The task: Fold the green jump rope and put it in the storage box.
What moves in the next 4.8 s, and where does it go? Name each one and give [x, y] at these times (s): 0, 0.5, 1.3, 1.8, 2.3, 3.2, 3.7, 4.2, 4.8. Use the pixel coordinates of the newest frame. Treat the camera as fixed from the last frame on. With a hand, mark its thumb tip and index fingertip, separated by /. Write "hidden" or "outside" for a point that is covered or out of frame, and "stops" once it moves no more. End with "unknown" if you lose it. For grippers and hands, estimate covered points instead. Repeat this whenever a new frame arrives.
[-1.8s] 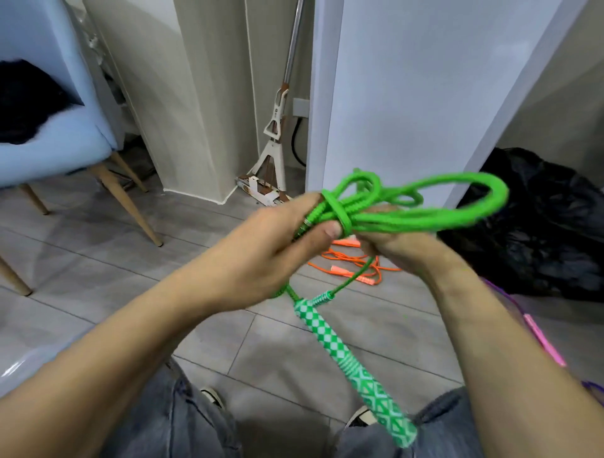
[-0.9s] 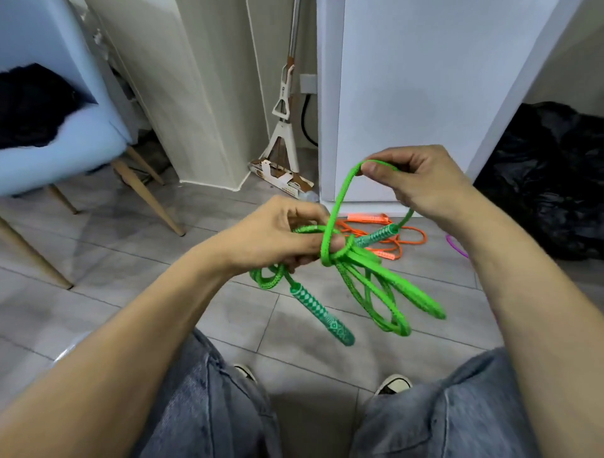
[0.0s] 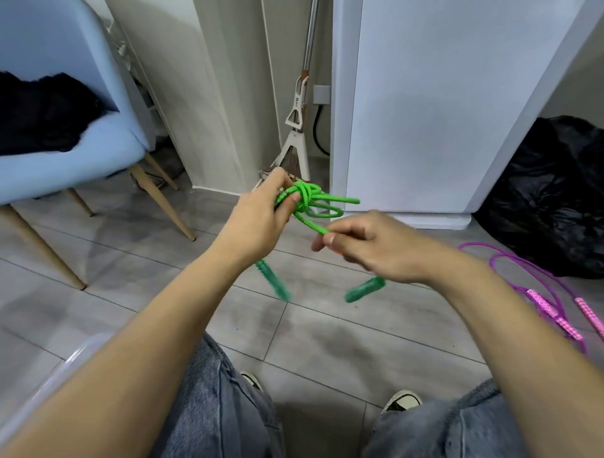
green jump rope: [304, 196] [346, 223] [296, 189] [311, 207] [310, 206] [306, 199] [288, 188] [275, 177] [265, 184]
left hand: [294, 196]/[288, 197] [340, 212]/[344, 227] [290, 195]/[283, 187] [313, 222]/[311, 212] [317, 217]/[319, 213] [311, 211]/[312, 211] [298, 199]/[305, 197] [288, 180]/[291, 183] [276, 188]/[286, 193]
right hand: [324, 234]/[314, 250] [353, 201]/[350, 200] [346, 242]/[322, 243] [343, 191]/[335, 192] [343, 175]/[350, 180] [359, 169]/[370, 190] [350, 180]/[361, 194] [344, 183]/[351, 195] [318, 199]/[327, 203]

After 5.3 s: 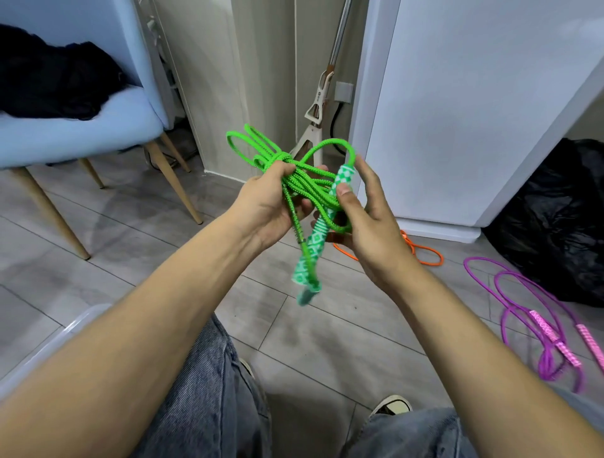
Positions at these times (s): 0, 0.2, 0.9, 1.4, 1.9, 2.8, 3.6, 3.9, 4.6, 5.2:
green jump rope: [294, 172] [288, 169] [209, 207] [208, 212] [302, 231] [122, 210] outside outside [26, 446] [69, 412]
left hand: [294, 170]/[310, 173] [280, 165]/[300, 162] [195, 164]/[195, 171] [220, 156]/[222, 170] [320, 221]/[326, 201] [209, 249]/[221, 193] [42, 325]/[40, 280] outside outside/[27, 437] [120, 418]/[124, 391]
right hand: [336, 185]/[344, 161] [314, 212]/[314, 213] [302, 289]/[331, 296] [323, 285]/[334, 286] [339, 251]/[340, 226] [228, 201]/[219, 173] [70, 312]/[63, 290] [22, 392]/[36, 364] [73, 435]/[102, 402] [136, 338]/[112, 336]

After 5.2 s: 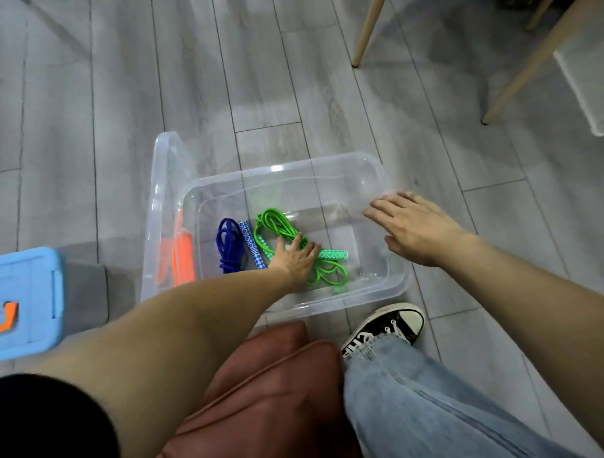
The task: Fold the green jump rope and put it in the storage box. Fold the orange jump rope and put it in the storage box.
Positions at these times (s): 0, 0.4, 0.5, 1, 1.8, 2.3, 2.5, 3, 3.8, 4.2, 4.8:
green jump rope: [294, 240] [263, 244] [259, 245] [256, 242] [290, 245] hidden hidden hidden hidden hidden hidden
left hand: [308, 266]/[319, 243] [268, 267]/[271, 266] [261, 265]/[262, 267] [290, 261]/[292, 250] [551, 184]/[574, 142] outside outside outside outside [565, 398]/[568, 391] [601, 398]/[581, 376]
right hand: [385, 235]/[365, 207] [383, 229]/[364, 207] [380, 228]/[361, 206] [378, 218]/[358, 196] outside outside outside outside [603, 426]/outside [561, 415]/[565, 400] outside

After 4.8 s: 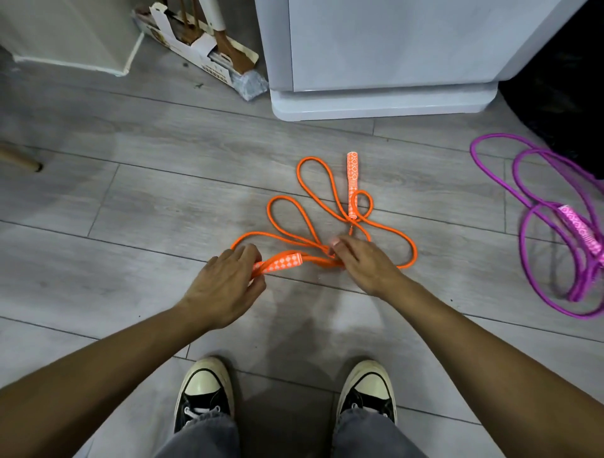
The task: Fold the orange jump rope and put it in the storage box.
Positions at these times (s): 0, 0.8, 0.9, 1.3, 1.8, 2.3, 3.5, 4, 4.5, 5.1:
orange jump rope: [321, 236] [316, 253] [313, 254] [296, 260] [296, 239] [307, 279] hidden hidden hidden hidden
left hand: [267, 278]/[255, 272] [245, 297]/[261, 292] [231, 304]/[253, 303] [281, 331]/[291, 301] [110, 144]/[116, 145] outside unknown
right hand: [333, 247]/[334, 259] [316, 334]/[315, 314] [325, 347]/[318, 328] [298, 304]/[298, 298] [381, 277]/[379, 283] unknown

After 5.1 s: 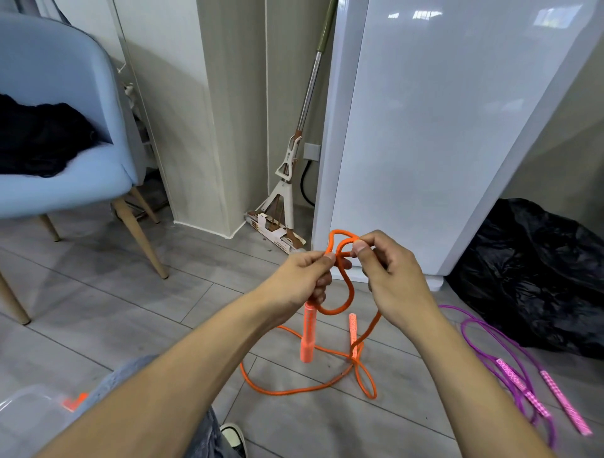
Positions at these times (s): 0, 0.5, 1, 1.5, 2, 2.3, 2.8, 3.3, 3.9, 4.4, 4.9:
orange jump rope: [335, 274] [328, 276] [279, 245] [296, 257] [320, 267] [322, 266] [264, 242] [265, 233] [334, 265] [251, 230] [306, 261]
left hand: [332, 251]/[349, 268] [336, 253]/[347, 270] [277, 224]/[286, 230] [301, 235]/[315, 243] [325, 256]/[340, 262] [328, 255]/[343, 264] [262, 222]/[263, 221] [271, 221]/[280, 226] [340, 258]/[345, 275] [248, 209]/[257, 217] [313, 243]/[323, 254]
right hand: [358, 241]/[352, 255] [358, 243]/[353, 258] [367, 278]/[368, 297] [359, 249]/[355, 275] [326, 265]/[318, 283] [327, 270]/[320, 284] [338, 291]/[350, 318] [382, 264]/[383, 284] [351, 255]/[349, 277] [401, 254]/[404, 280] [354, 245]/[347, 261]

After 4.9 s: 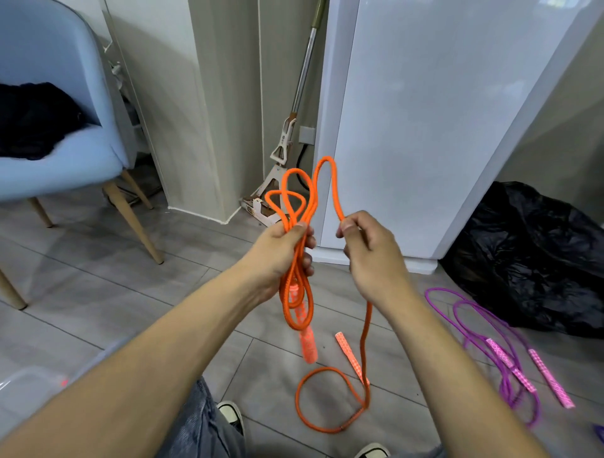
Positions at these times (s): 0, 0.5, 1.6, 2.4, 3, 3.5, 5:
orange jump rope: [297, 241] [303, 243] [303, 237] [254, 217] [293, 242] [295, 239] [312, 253]
left hand: [304, 222]/[314, 234] [314, 228]/[320, 242] [313, 225]/[321, 235] [255, 191]/[258, 210] [301, 229]/[311, 237] [304, 226]/[312, 237] [321, 265]/[324, 263]
right hand: [345, 224]/[338, 240] [315, 243]/[313, 260] [335, 245]/[336, 265] [363, 235]/[372, 257] [344, 226]/[340, 245] [307, 249]/[310, 256] [325, 246]/[324, 263]

